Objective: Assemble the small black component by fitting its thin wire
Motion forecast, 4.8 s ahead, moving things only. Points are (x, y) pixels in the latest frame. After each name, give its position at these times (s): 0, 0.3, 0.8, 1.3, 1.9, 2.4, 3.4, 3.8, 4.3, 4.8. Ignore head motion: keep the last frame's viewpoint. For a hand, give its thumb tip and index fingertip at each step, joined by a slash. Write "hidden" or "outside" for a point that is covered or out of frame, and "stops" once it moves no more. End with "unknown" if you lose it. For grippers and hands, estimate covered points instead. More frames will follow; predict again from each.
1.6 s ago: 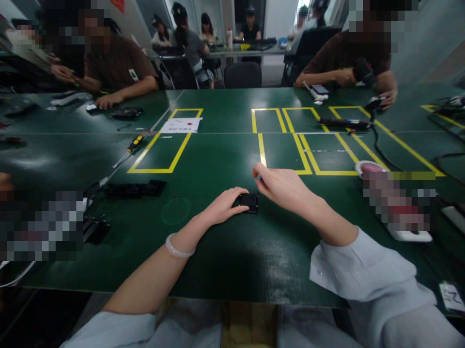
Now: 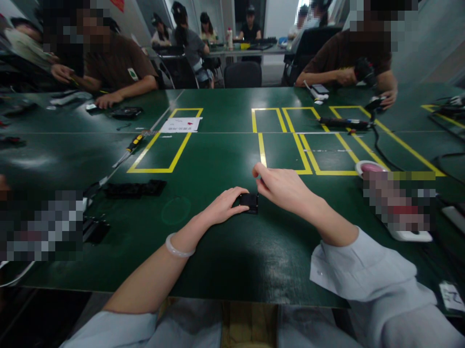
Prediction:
right hand: (258, 180)/(256, 177) (257, 180)/(256, 177) (255, 181)/(256, 178) (256, 179)/(256, 178) (255, 182)/(255, 180) (256, 180)/(254, 177) (253, 179)/(255, 178) (254, 179)/(253, 176) (250, 179)/(255, 177) (246, 179)/(250, 176)

